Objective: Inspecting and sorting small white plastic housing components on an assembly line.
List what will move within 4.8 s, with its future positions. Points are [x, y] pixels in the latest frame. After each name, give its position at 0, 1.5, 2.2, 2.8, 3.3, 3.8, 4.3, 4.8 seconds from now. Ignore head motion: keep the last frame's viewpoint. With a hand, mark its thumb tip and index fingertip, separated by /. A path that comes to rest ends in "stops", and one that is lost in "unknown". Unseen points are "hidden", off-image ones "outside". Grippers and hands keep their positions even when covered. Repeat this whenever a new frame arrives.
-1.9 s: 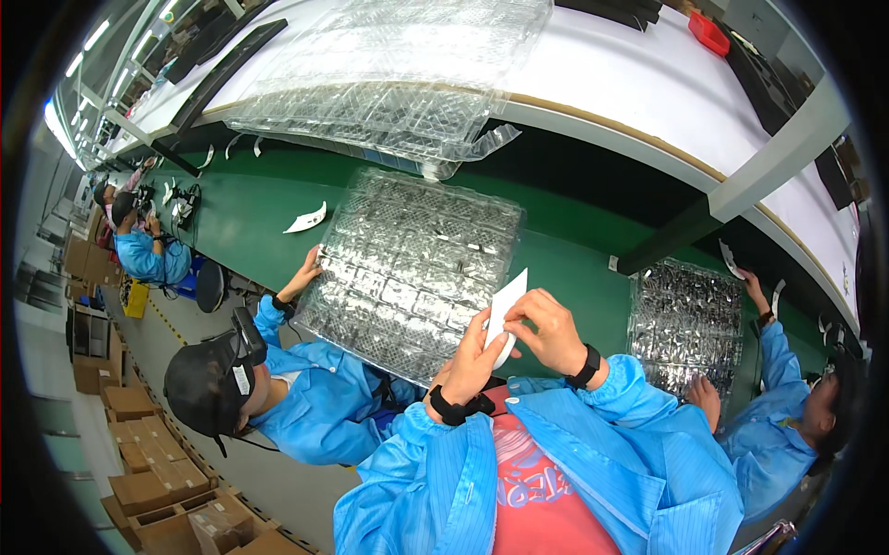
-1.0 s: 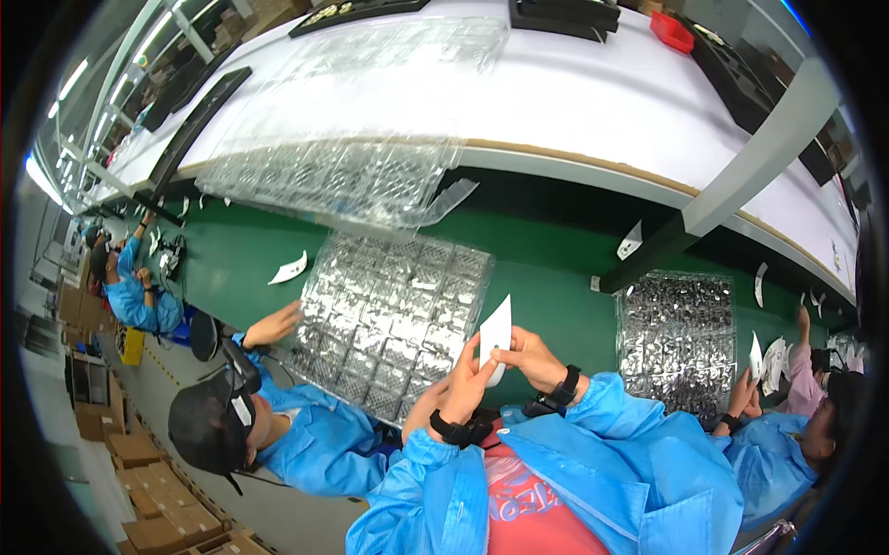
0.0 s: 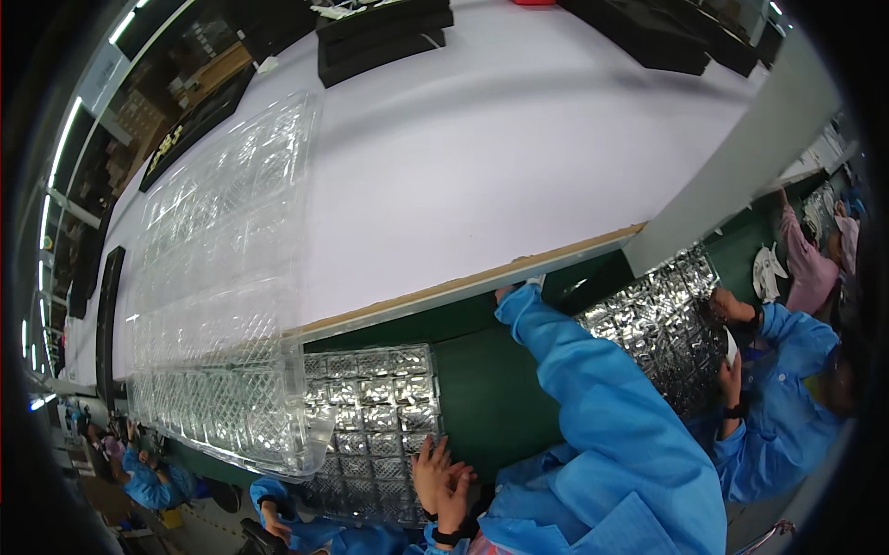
white curved plastic housing: hidden [435, 506] [546, 494] [644, 439] [606, 458] [589, 459] [593, 461] [585, 468]
left hand: [466, 475]/[463, 466] [458, 499]/[456, 477] [539, 483]/[541, 460] [598, 444]/[592, 426] [573, 455]/[568, 435] [568, 455]/[561, 431] [576, 457]/[569, 430] [572, 462]/[566, 434]
right hand: [468, 263]/[481, 250] [490, 507]/[473, 488] [613, 435]/[608, 420] [627, 370]/[626, 365] [606, 367]/[608, 361] [618, 369]/[618, 361] [611, 413]/[601, 405] [606, 430]/[597, 426]

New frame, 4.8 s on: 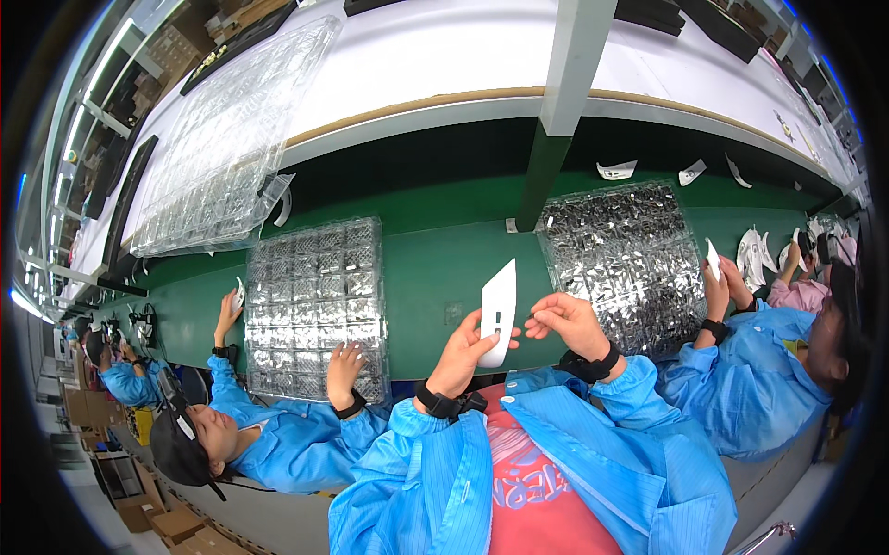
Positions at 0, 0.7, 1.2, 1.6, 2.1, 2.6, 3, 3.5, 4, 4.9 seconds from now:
white curved plastic housing: [497, 312] [498, 319] [497, 314] [497, 309] [499, 310] [513, 289] [449, 226] hidden hidden [414, 173]
white curved plastic housing: [615, 171] [615, 171] [615, 171] [615, 171] [615, 171] [615, 171] [615, 171] hidden hidden [473, 189]
left hand: [498, 336]/[499, 310] [505, 343]/[501, 308] [502, 342]/[497, 306] [499, 338]/[497, 306] [498, 330]/[495, 303] [497, 314]/[498, 293] [439, 245]/[432, 233] [434, 196]/[427, 188] [463, 199]/[460, 193] [441, 234]/[444, 232]
right hand: [539, 313]/[532, 309] [518, 329]/[515, 324] [512, 328]/[514, 321] [509, 325]/[512, 317] [514, 312]/[529, 278] [514, 298]/[514, 281] [564, 295]/[560, 288] [583, 291]/[581, 287] [574, 284]/[574, 280] [509, 248]/[522, 218]

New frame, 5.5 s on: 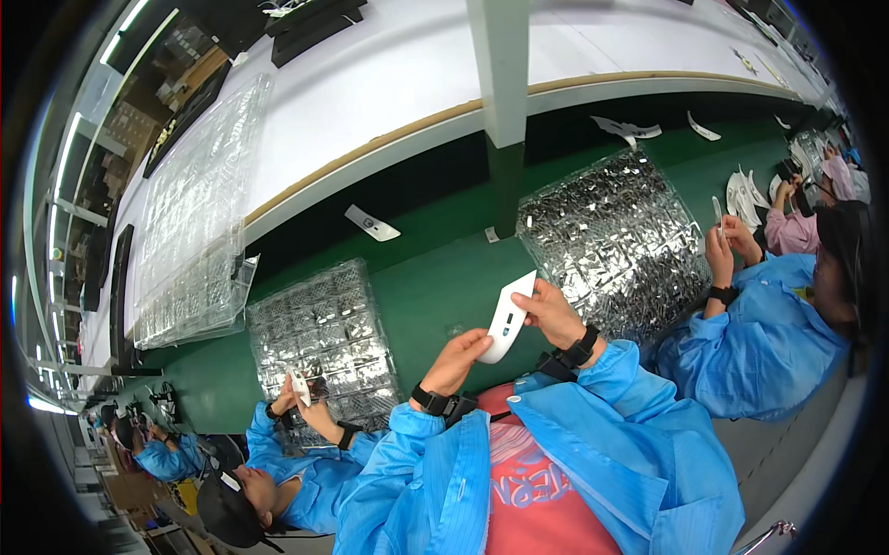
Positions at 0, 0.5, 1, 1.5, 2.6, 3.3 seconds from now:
white curved plastic housing: [507, 318] [529, 327] [518, 325] [500, 327] [507, 332] [494, 324]
left hand: [484, 336]/[497, 332] [517, 353]/[518, 340] [507, 352]/[506, 342] [500, 349]/[498, 337] [511, 356]/[505, 328] [500, 344]/[495, 326]
right hand: [515, 295]/[514, 288] [550, 312]/[545, 307] [567, 294]/[568, 292] [572, 286]/[572, 284] [521, 341]/[519, 334] [507, 333]/[517, 304]

